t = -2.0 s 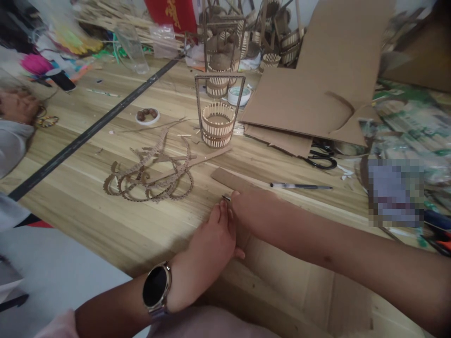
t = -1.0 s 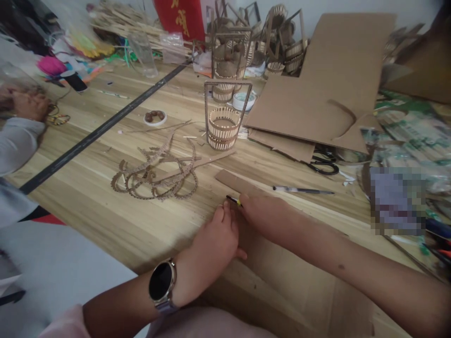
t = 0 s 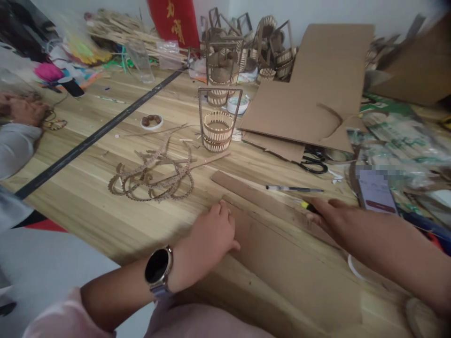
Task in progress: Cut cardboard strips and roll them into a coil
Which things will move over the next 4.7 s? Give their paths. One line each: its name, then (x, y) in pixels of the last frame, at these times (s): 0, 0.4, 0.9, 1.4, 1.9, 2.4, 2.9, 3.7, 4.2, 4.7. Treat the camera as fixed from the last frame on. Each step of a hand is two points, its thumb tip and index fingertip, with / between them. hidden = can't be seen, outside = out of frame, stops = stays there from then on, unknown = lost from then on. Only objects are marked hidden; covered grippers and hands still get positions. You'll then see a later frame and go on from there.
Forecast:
cardboard piece with printed text: (289, 265) (278, 258) (272, 246) (263, 247) (260, 243) (259, 244) (257, 242) (259, 234) (262, 235) (264, 217)
left hand: (235, 246)/(228, 214) (239, 243)/(237, 216) (222, 240)/(228, 243) (224, 253)/(216, 257) (237, 251)/(219, 247) (236, 234)/(244, 217) (235, 237)/(244, 222) (245, 252)/(261, 232) (246, 258)/(268, 257) (249, 235)/(269, 235)
right hand: (305, 214)/(304, 207) (286, 238)/(284, 222) (334, 299)/(303, 275) (291, 285)/(278, 279) (283, 271)/(270, 251) (280, 272)/(265, 249) (278, 268)/(263, 245) (281, 252)/(264, 239) (314, 209)/(307, 196) unknown

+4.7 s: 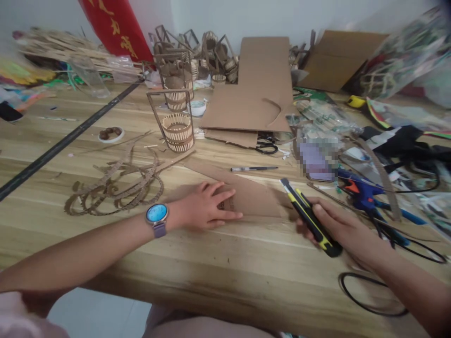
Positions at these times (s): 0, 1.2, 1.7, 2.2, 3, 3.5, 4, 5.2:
yellow and black utility knife: hidden (308, 221) (305, 227) (303, 236) (310, 225) (304, 224) (298, 223) (286, 232)

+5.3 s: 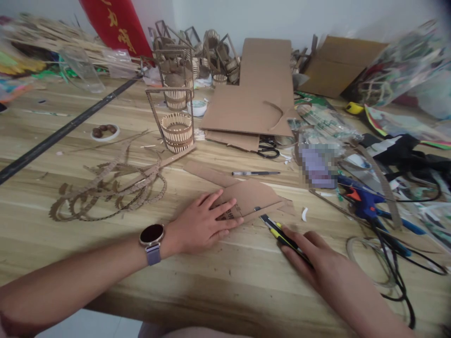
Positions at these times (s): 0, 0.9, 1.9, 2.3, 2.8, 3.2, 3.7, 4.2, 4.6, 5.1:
yellow and black utility knife: (288, 241) (285, 232) (280, 242) (277, 238) (275, 237) (272, 245) (269, 246) (269, 224) (269, 223) (271, 228)
cardboard piece with printed text: (233, 207) (228, 215) (228, 215) (228, 214) (224, 219) (223, 219) (224, 218) (225, 210) stops
left hand: (228, 234)/(242, 221) (224, 239)/(239, 226) (225, 241)/(240, 228) (225, 240)/(240, 218) (220, 249)/(263, 214) (219, 250)/(263, 215) (215, 251)/(255, 216) (217, 249)/(250, 204) (218, 246)/(249, 201) unknown
right hand: (285, 243)/(278, 228) (287, 237)/(278, 224) (280, 248)/(272, 233) (273, 240)/(266, 228) (274, 241)/(264, 228) (272, 247)/(263, 231) (269, 250)/(261, 234) (266, 229)/(259, 216) (267, 227)/(259, 215) (271, 230)/(260, 220)

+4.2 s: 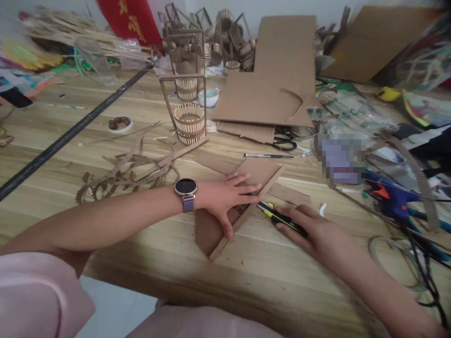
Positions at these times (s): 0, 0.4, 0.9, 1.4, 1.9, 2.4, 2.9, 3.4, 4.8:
yellow and black utility knife: (283, 219) (282, 218) (285, 223) (279, 226) (277, 232) (275, 239) (268, 253) (268, 252) (260, 260)
right hand: (280, 223)/(272, 211) (281, 222)/(272, 209) (285, 225)/(273, 214) (281, 232)/(270, 219) (273, 229)/(264, 218) (276, 244)/(265, 229) (270, 255)/(260, 239) (272, 254)/(261, 239) (262, 260)/(253, 246)

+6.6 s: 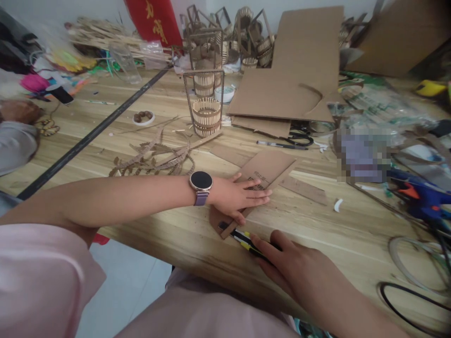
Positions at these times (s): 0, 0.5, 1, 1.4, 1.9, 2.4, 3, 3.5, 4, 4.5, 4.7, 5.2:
yellow and black utility knife: (254, 248) (266, 269) (357, 204) (370, 216) stops
cardboard piece with printed text: (251, 188) (252, 187) (249, 182) (248, 187) (249, 167) stops
thin corrugated cardboard strip: hidden hidden (262, 187) (286, 129) (325, 166) (269, 149) (267, 148) (268, 161) (259, 152) (263, 143) (268, 153) (274, 157)
left hand: (245, 226)/(272, 208) (246, 226)/(272, 207) (226, 202)/(226, 203) (228, 171)/(228, 171) (267, 192)/(269, 187) (270, 198)/(264, 198) (275, 205)/(265, 206) (279, 208)/(266, 216) (273, 201)/(259, 202) (272, 205)/(257, 203) (271, 204)/(265, 203) (264, 213)/(264, 219)
right hand: (266, 259)/(256, 246) (277, 281)/(257, 261) (349, 203)/(355, 196) (267, 190)/(257, 181) (293, 176)/(286, 189) (278, 194)/(277, 199) (259, 208)/(259, 219) (258, 212)/(266, 224) (261, 215)/(259, 221) (260, 214)/(261, 224) (264, 212)/(267, 222) (267, 211)/(268, 222)

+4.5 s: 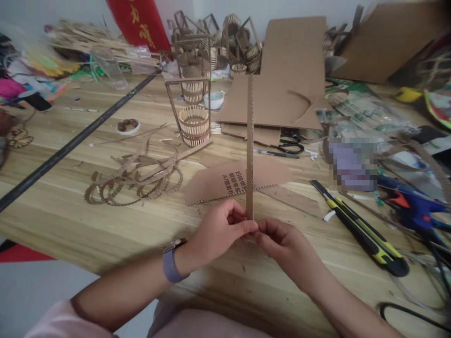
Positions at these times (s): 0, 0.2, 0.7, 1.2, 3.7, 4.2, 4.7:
thin corrugated cardboard strip: (250, 155) (256, 166) (263, 169) (261, 164) (249, 181) (249, 182) (246, 185)
left hand: (262, 224)/(246, 221) (261, 223)/(255, 220) (254, 231)/(254, 238) (248, 235)/(248, 237) (245, 212)/(246, 222) (245, 226)/(246, 233) (255, 232)/(249, 235)
right hand: (250, 234)/(251, 245) (254, 231)/(258, 242) (257, 229)/(259, 241) (254, 232)/(255, 241) (256, 234)/(255, 225) (257, 227)/(251, 228) (265, 227)/(263, 233)

